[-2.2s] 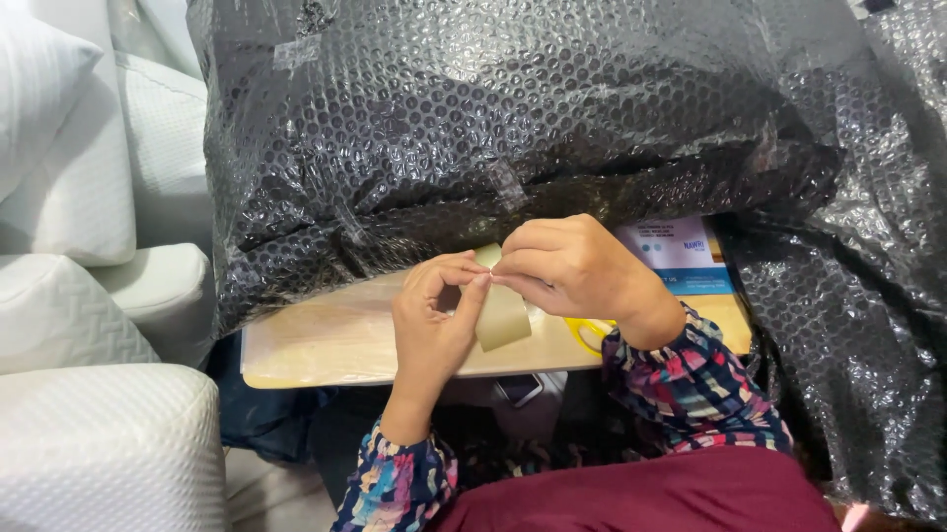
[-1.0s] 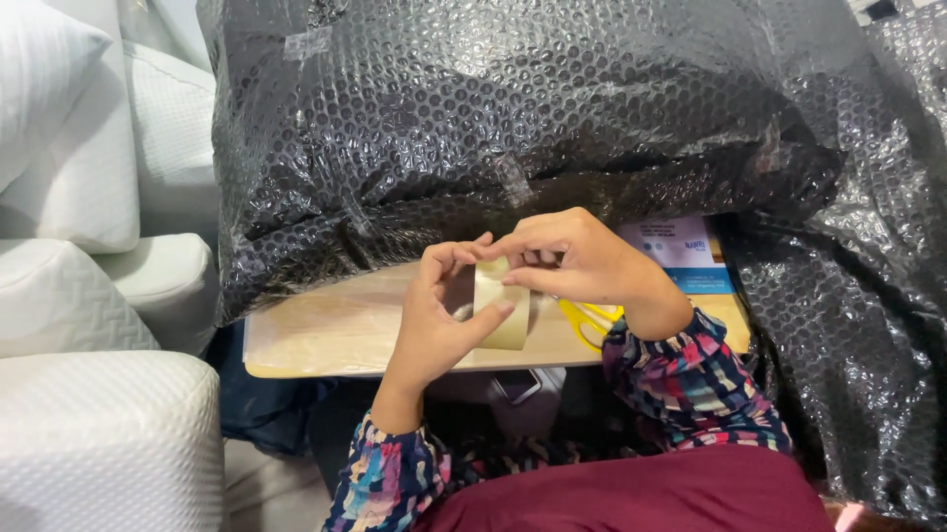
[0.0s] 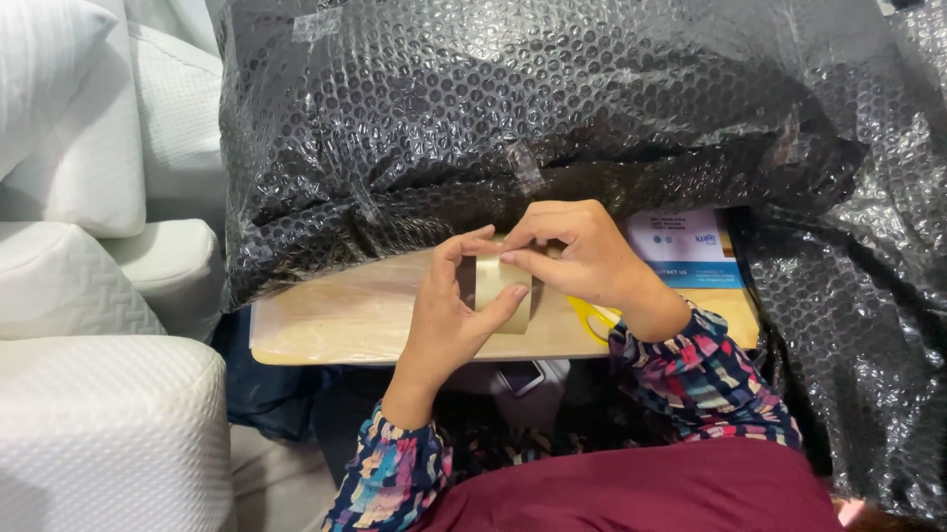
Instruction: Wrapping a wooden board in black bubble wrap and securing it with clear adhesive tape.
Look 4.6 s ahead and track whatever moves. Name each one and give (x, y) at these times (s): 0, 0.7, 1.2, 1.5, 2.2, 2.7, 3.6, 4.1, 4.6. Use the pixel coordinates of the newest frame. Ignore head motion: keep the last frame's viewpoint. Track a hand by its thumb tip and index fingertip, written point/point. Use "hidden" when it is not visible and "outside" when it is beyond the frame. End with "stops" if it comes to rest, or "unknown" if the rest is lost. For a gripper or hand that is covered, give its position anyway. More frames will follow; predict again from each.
roll of clear tape: (503, 287) (504, 305) (510, 308) (489, 296) (490, 303) (488, 310) (491, 301) stops
yellow-handled scissors: (587, 313) (587, 313) (587, 313) (587, 313) (587, 313) (587, 313) (578, 296) (555, 295) (557, 308)
left hand: (522, 293)/(479, 251) (489, 266)/(473, 256) (491, 271)/(506, 266) (498, 278)/(490, 256) (482, 279)/(481, 304) (480, 278)/(506, 277) (492, 286)/(502, 262) (496, 280)/(504, 251) (493, 284)/(503, 252)
right hand: (510, 255)/(502, 255) (512, 257)/(505, 256) (515, 262)/(508, 261) (528, 261)/(508, 233) (515, 267)/(504, 227) (517, 266)/(506, 225) (598, 311)/(604, 286) (578, 309)/(551, 278) (564, 331)/(544, 295)

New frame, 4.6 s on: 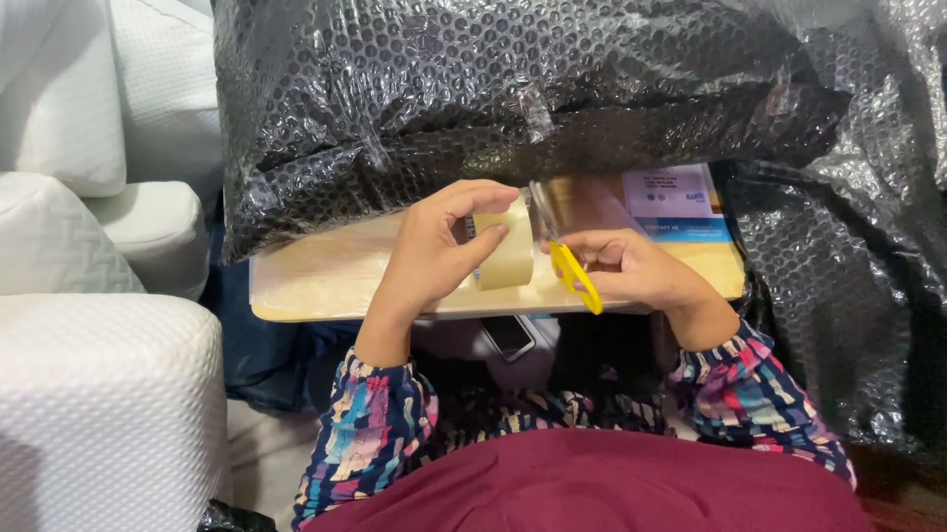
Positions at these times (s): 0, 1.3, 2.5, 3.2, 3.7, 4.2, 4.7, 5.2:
yellow-handled scissors: (562, 257) (599, 216) (593, 216) (593, 218) (593, 217) (593, 218) (582, 219) (579, 217)
right hand: (567, 282)/(546, 249) (628, 239)/(597, 201) (619, 237)/(590, 199) (617, 236)/(591, 207) (622, 233)/(590, 207) (616, 234)/(591, 212) (600, 247)/(580, 199) (599, 243)/(578, 201)

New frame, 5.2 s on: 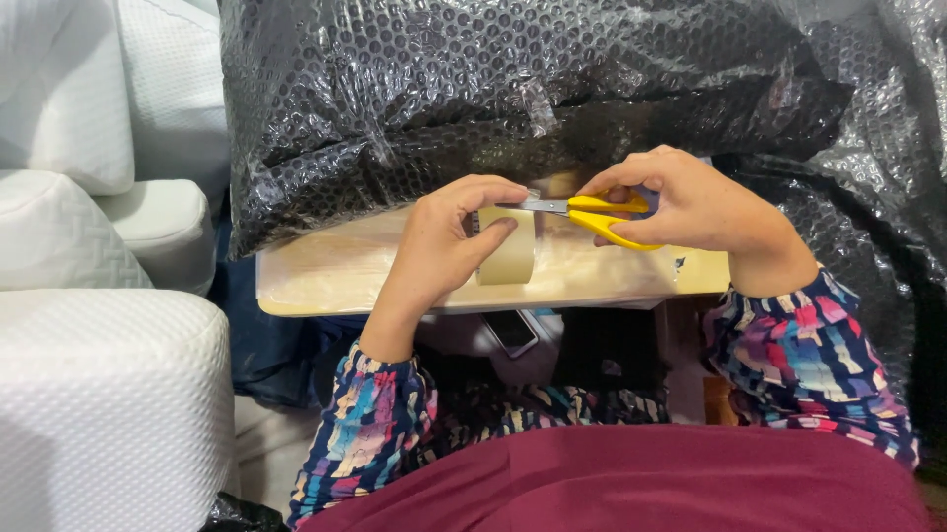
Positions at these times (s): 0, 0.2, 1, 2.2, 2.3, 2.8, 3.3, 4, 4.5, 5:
roll of clear tape: (506, 244) (506, 243) (506, 244) (510, 240) (511, 240) (509, 241) (511, 250) (550, 238) (577, 229) (577, 229)
yellow-handled scissors: (582, 211) (582, 211) (571, 210) (583, 229) (576, 237) (576, 237) (598, 245) stops
cut strip of clear tape: hidden hidden hidden (522, 170) (522, 169) (525, 165) (530, 172) (530, 167) (575, 192) (601, 201)
left hand: (509, 223)/(525, 195) (510, 223)/(526, 195) (511, 226)/(525, 196) (512, 220)/(516, 170) (512, 220)/(517, 171) (517, 226)/(524, 167) (527, 220)/(526, 175) (520, 199)/(527, 169) (569, 218)/(575, 190) (604, 225)/(616, 199)
right hand: (601, 238)/(580, 196) (600, 238)/(579, 198) (587, 238)/(564, 196) (600, 250)/(598, 221) (589, 257)/(601, 234) (567, 252)/(564, 233) (539, 250)/(539, 200) (533, 290)/(511, 205) (586, 202)/(590, 172) (609, 206)/(610, 200)

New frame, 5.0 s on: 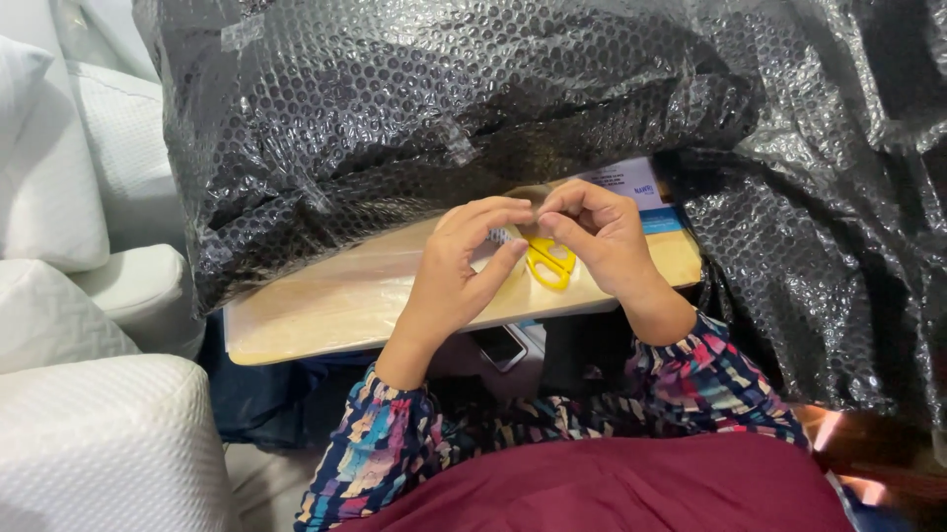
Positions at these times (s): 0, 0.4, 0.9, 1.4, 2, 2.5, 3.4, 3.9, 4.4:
cut strip of clear tape: (536, 216) (591, 162) (640, 98) (617, 93) (584, 103) (585, 103) (585, 103) (585, 103) hidden
left hand: (525, 242)/(533, 216) (553, 234)/(552, 223) (563, 119)/(541, 113) (555, 103)/(543, 114) (554, 104)/(542, 116) (553, 105)/(541, 116) (577, 122)/(562, 97) (581, 117)/(578, 101) (716, 111)/(740, 108)
right hand: (542, 220)/(543, 213) (629, 155)/(623, 160) (676, 101)/(664, 102) (648, 105)/(638, 85) (606, 113)/(596, 100) (591, 125)/(590, 123) (725, 110)/(749, 89) (729, 140)/(730, 129) (718, 156)/(733, 133)

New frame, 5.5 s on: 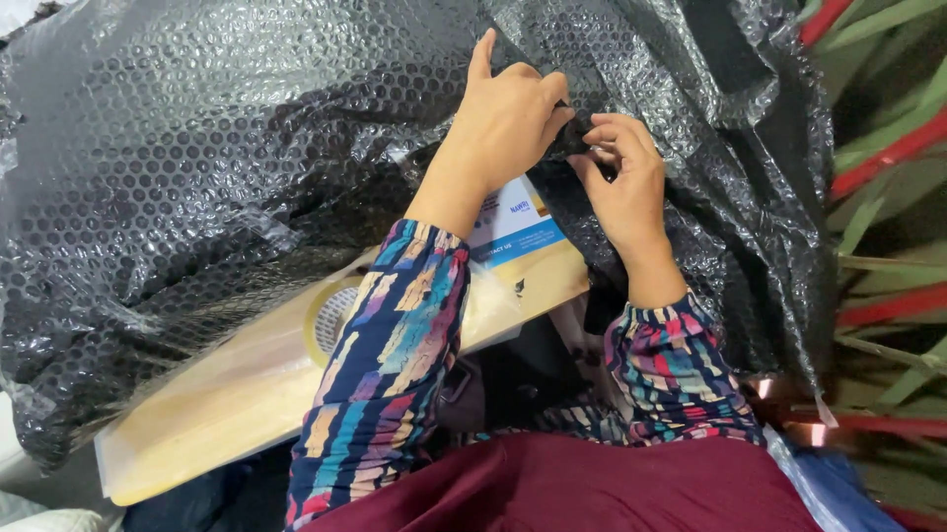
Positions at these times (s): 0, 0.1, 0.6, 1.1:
left hand: (567, 103)/(548, 111) (568, 105)/(548, 111) (571, 103)/(532, 113) (539, 94)/(532, 89)
right hand: (577, 155)/(586, 141) (571, 157)/(593, 136) (576, 156)/(575, 155) (545, 114)/(560, 90)

